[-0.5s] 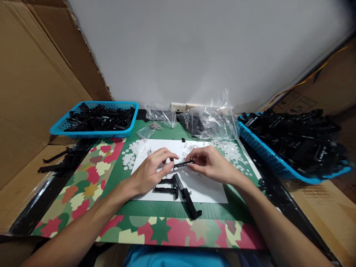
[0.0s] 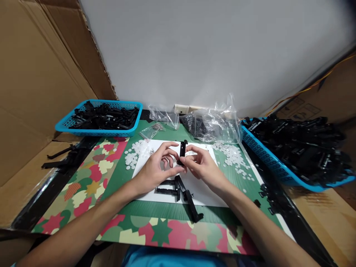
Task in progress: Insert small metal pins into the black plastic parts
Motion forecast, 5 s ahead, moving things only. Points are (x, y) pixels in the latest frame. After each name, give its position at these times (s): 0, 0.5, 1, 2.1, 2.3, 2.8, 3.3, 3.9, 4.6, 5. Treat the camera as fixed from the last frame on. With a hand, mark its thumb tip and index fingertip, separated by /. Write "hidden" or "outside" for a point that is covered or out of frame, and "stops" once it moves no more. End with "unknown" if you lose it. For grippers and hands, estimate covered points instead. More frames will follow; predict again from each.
black plastic part: (182, 152) (171, 140) (175, 146) (177, 149) (178, 148) (179, 150) (179, 150) (179, 151) (178, 151) (180, 154)
left hand: (183, 168)/(178, 146) (168, 146)/(168, 141) (172, 152)/(172, 147) (177, 159)/(175, 146) (180, 163)/(173, 147) (181, 165)/(174, 151) (179, 164)/(172, 153) (175, 162)/(172, 153) (175, 161)/(172, 157) (176, 165)/(173, 158)
right hand: (178, 157)/(183, 156) (183, 161)/(183, 163) (183, 165)/(182, 168) (180, 164)/(181, 167) (185, 157)/(184, 159) (182, 160)/(180, 162) (186, 162)/(179, 162) (189, 161)/(179, 161) (180, 162)/(180, 163) (180, 164)/(181, 164)

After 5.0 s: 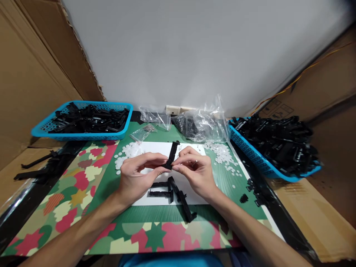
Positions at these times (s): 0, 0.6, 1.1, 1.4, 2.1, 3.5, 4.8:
black plastic part: (172, 155) (174, 157) (174, 156) (172, 157) (165, 163) (154, 141) (142, 136)
left hand: (169, 167)/(165, 160) (169, 170)/(166, 164) (170, 162)/(167, 158) (170, 163)/(168, 156) (164, 165)/(167, 165) (151, 146)/(152, 140) (141, 140)/(141, 135)
right hand: (173, 165)/(173, 165) (172, 171)/(174, 166) (176, 161)/(175, 154) (179, 158)/(173, 157) (167, 144)/(171, 159) (180, 118)/(173, 134) (153, 157)/(153, 154)

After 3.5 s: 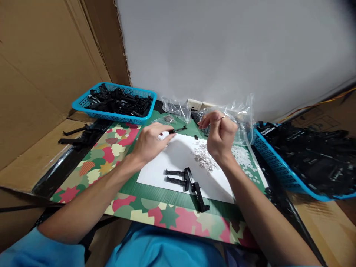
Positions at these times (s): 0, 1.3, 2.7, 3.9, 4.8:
black plastic part: (177, 131) (166, 125) (186, 148) (186, 153) (188, 149)
left hand: (174, 136)/(175, 130) (164, 128)/(165, 123) (183, 141)/(186, 137) (185, 143)/(187, 142) (186, 153)/(189, 146)
right hand: (215, 111)/(200, 127) (173, 146)/(173, 143) (199, 152)/(196, 152) (192, 162)/(192, 164) (198, 152)/(196, 150)

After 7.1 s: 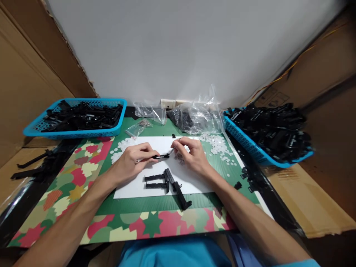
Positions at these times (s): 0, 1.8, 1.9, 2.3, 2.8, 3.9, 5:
black plastic part: (170, 178) (170, 178) (170, 178) (170, 178) (170, 178) (172, 177) (164, 146)
black plastic part: (181, 196) (181, 196) (181, 196) (181, 196) (181, 196) (188, 200) (190, 199)
left hand: (156, 159)/(161, 158) (145, 139)/(151, 139) (144, 138)/(150, 139) (131, 131)/(135, 129) (160, 165)/(164, 163) (162, 166)/(165, 169) (161, 150)/(161, 145)

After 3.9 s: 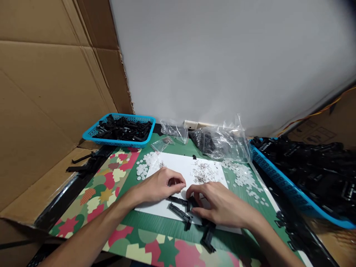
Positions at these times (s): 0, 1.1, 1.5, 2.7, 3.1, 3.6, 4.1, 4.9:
black plastic part: (192, 202) (187, 166) (188, 166) (184, 159) (185, 160) (184, 162) (186, 166) (189, 164)
left hand: (184, 187)/(186, 190) (184, 170)/(183, 164) (185, 170)/(181, 168) (181, 162)/(177, 161) (183, 161)/(177, 162) (179, 158)/(179, 162) (181, 161)/(184, 164) (188, 172)/(192, 171)
right hand: (194, 209)/(190, 201) (220, 165)/(217, 166) (219, 170)/(219, 173) (221, 165)/(221, 169) (222, 166)/(222, 169) (206, 169)/(207, 172) (201, 171)/(202, 173) (199, 177)/(197, 179)

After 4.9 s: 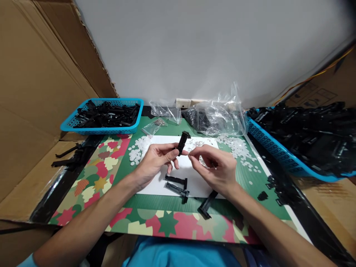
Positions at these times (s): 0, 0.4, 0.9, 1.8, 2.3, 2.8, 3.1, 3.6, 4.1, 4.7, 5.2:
black plastic part: (182, 143) (184, 145) (183, 145) (184, 144) (183, 156) (184, 159) (184, 158) (183, 165) stops
left hand: (181, 151)/(186, 150) (185, 155)/(187, 155) (184, 155)/(187, 156) (181, 149)/(186, 157) (181, 148)/(186, 160) (182, 163)/(182, 157) (181, 163)/(181, 159) (182, 167)/(182, 168) stops
right hand: (192, 155)/(191, 157) (191, 159)/(187, 158) (190, 157)/(184, 158) (189, 158)/(189, 144) (194, 155)/(190, 155) (190, 158)/(189, 159) (193, 154)/(186, 154) (188, 150)/(189, 161) (182, 153)/(186, 163) (185, 153)/(188, 163) (186, 153)/(188, 164)

